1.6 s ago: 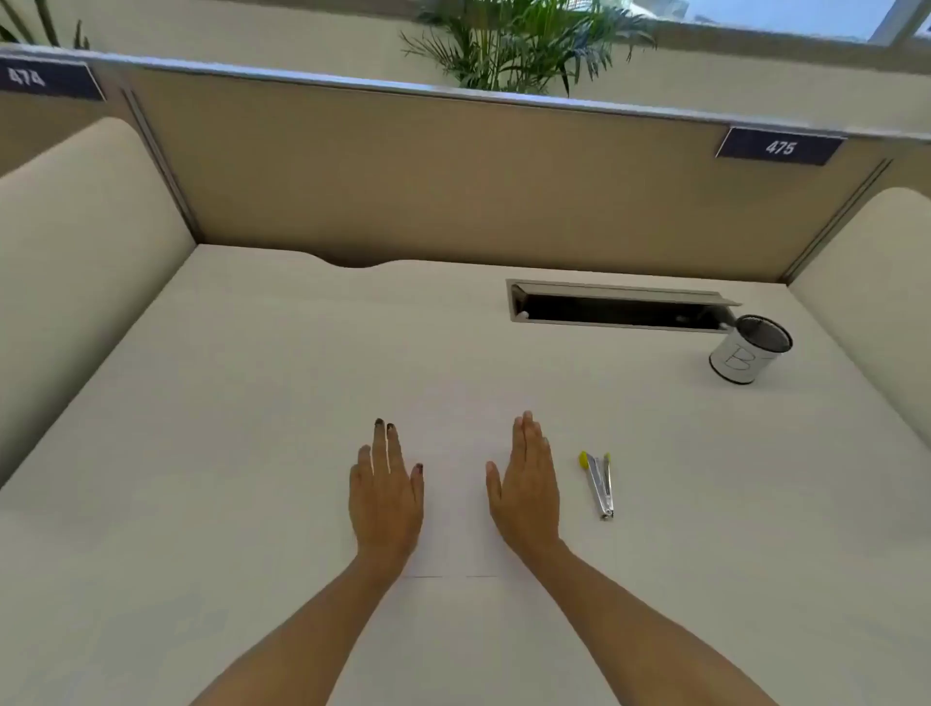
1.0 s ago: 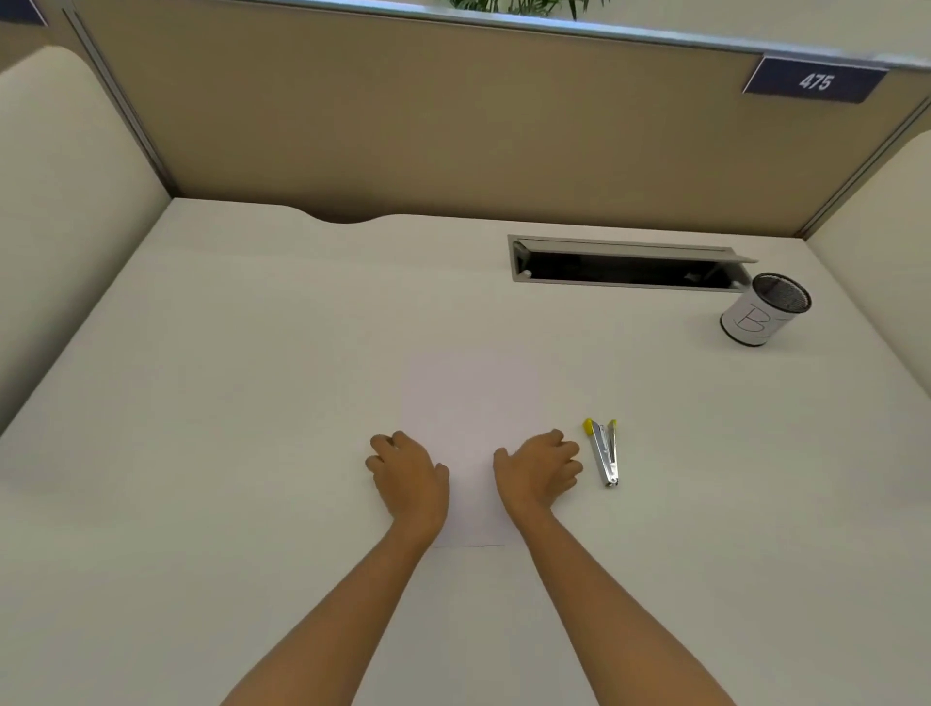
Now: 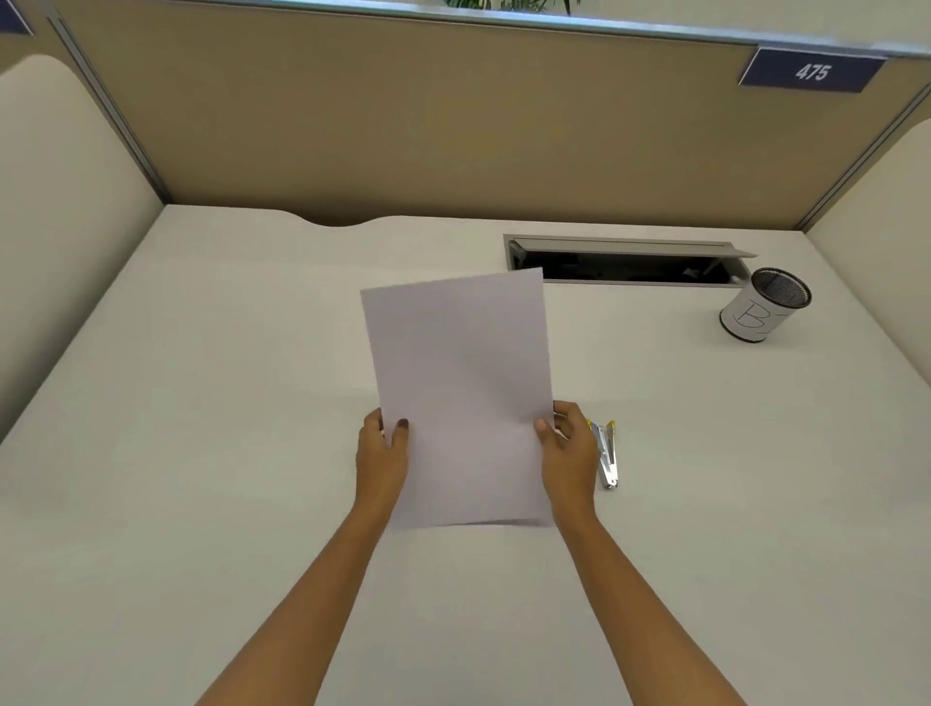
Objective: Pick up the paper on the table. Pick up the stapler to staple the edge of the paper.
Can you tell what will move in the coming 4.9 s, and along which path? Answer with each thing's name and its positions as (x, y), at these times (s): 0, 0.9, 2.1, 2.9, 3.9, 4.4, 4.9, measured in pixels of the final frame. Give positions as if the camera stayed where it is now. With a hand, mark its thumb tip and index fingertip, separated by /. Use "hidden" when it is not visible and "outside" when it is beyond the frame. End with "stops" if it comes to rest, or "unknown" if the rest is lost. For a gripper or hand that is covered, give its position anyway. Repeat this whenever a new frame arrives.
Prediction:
white paper sheets: (463, 400) (475, 358) (470, 391) (434, 401) (415, 421) stops
silver stapler with yellow tip: (605, 454) (605, 454) (605, 454) (605, 454) (599, 437) (556, 488) (543, 509)
left hand: (400, 420)/(388, 407) (378, 407)/(393, 396) (415, 470)/(405, 441) (468, 484)/(432, 448) (459, 488)/(432, 463) (456, 481)/(431, 457) (452, 479)/(430, 454)
right hand: (541, 424)/(541, 407) (546, 410)/(542, 407) (526, 436)/(517, 418) (511, 434)/(503, 419) (589, 436)/(604, 430) (554, 467)/(548, 470) (526, 463)/(513, 493)

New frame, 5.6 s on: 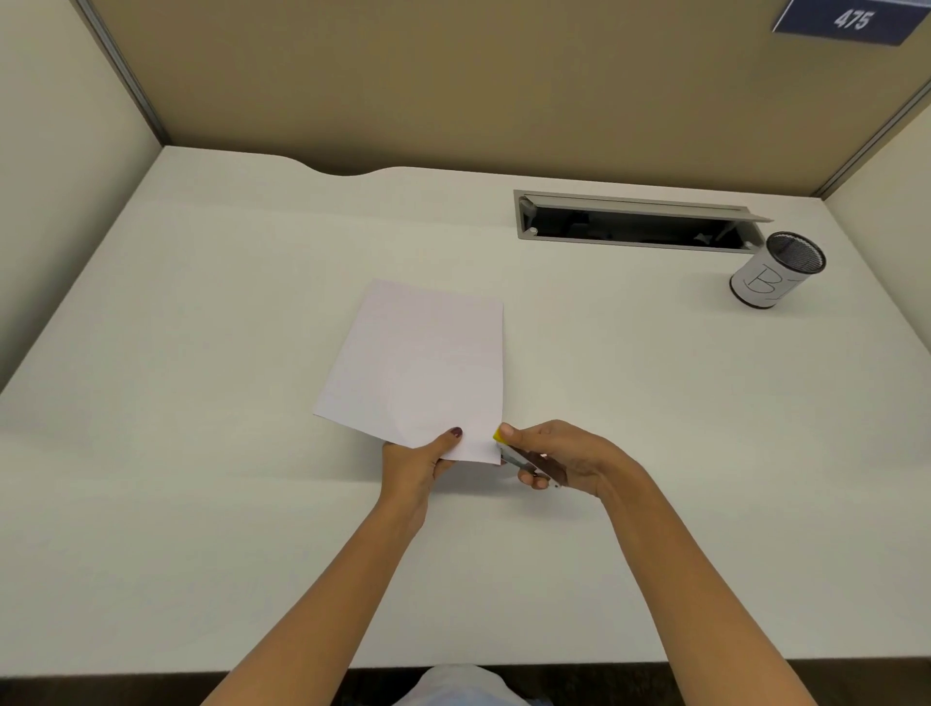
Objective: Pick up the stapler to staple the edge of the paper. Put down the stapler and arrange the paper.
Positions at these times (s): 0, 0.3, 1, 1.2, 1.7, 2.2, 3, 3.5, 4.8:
white paper sheets: (425, 370) (429, 369) (442, 371) (440, 374) (444, 376) (446, 385) (434, 384) (432, 382) (430, 371)
silver stapler with yellow tip: (528, 460) (525, 461) (531, 466) (529, 467) (531, 473) (527, 487) (516, 489) (548, 456) (614, 440)
left hand: (458, 430)/(432, 404) (459, 429)/(433, 403) (468, 434)/(448, 406) (466, 436)/(446, 405) (467, 438)/(447, 405) (465, 445)/(448, 418) (495, 455)/(491, 454) (458, 442)/(462, 442) (460, 432)/(453, 432)
right hand: (495, 426)/(503, 464) (489, 436)/(490, 470) (497, 445)/(502, 468) (492, 451)/(499, 469) (485, 455)/(498, 478) (486, 464)/(501, 484) (488, 473)/(488, 480) (518, 422)/(523, 432) (509, 429)/(502, 394)

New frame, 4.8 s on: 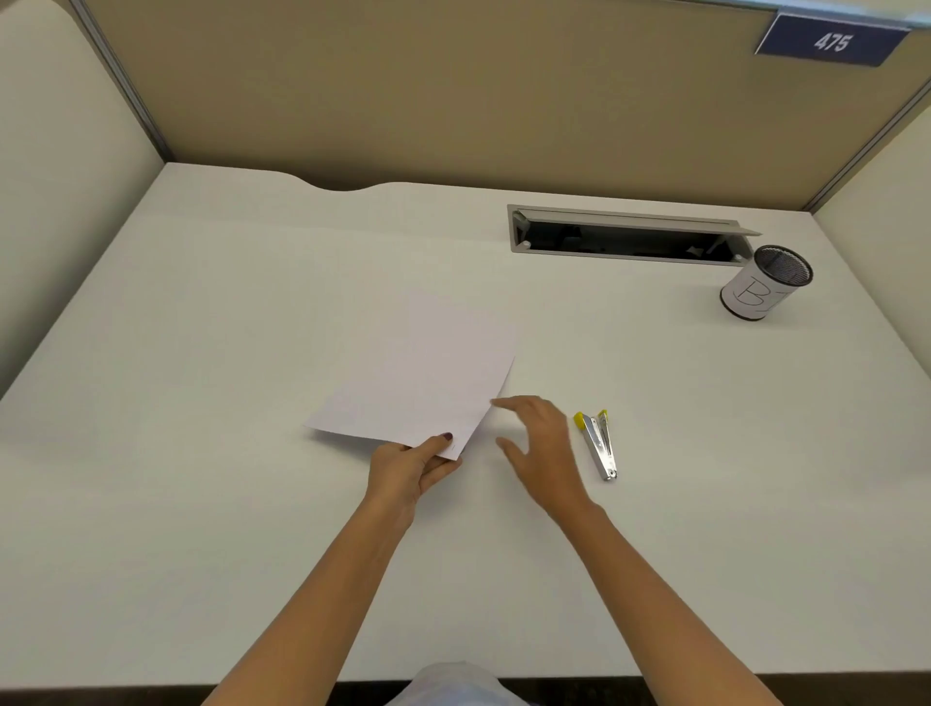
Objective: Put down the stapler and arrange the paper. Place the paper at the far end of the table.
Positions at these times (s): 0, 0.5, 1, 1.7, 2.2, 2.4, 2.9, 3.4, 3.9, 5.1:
white paper sheets: (422, 381) (421, 374) (437, 403) (443, 411) (438, 399) (441, 379) (450, 399) (459, 379) (439, 405) (471, 323)
left hand: (451, 442)/(445, 442) (400, 388)/(349, 383) (418, 382)/(425, 394) (428, 356)/(438, 366) (417, 331)/(420, 336) (427, 332)/(388, 331) (413, 336)/(437, 332) (381, 309)/(408, 341) (344, 296)/(376, 309) (381, 362)/(392, 350)
right hand: (501, 440)/(493, 404) (462, 405)/(466, 420) (460, 399)/(455, 398) (461, 374)/(454, 377) (461, 375)/(462, 363) (478, 346)/(475, 329) (444, 361)/(445, 329) (532, 323)/(584, 287) (523, 396)/(516, 384) (532, 361)/(534, 370)

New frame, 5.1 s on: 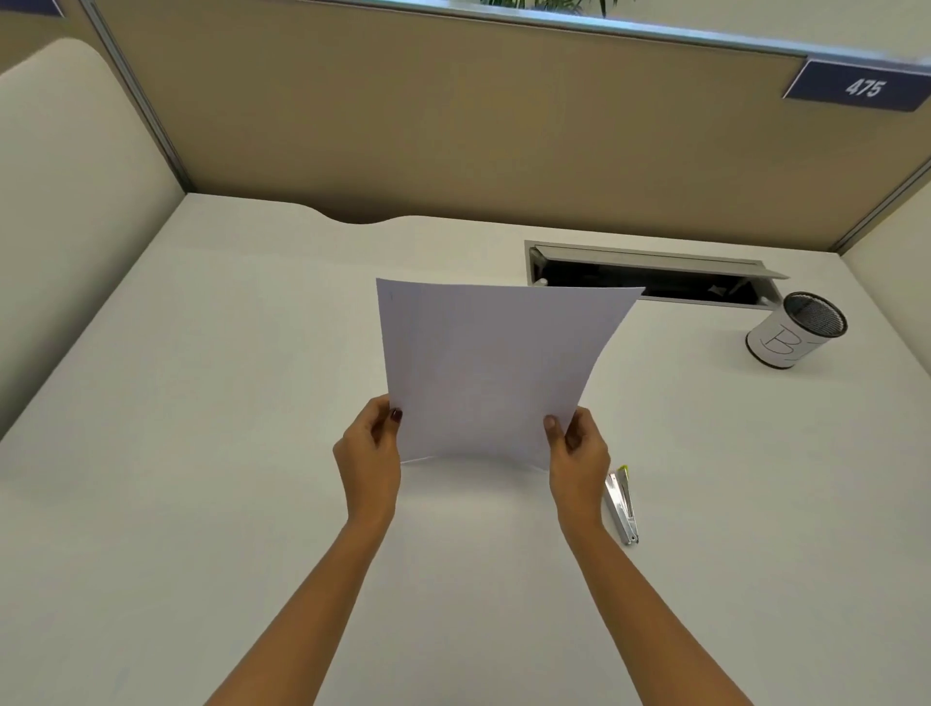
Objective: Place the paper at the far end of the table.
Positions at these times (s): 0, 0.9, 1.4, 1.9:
white paper sheets: (487, 374) (465, 264) (466, 274) (466, 274)
left hand: (391, 413)/(404, 400) (407, 278)/(401, 271) (411, 278)/(404, 272) (413, 282)/(404, 269)
right hand: (550, 415)/(552, 425) (527, 292)/(529, 285) (525, 293)/(529, 284) (526, 275)/(524, 282)

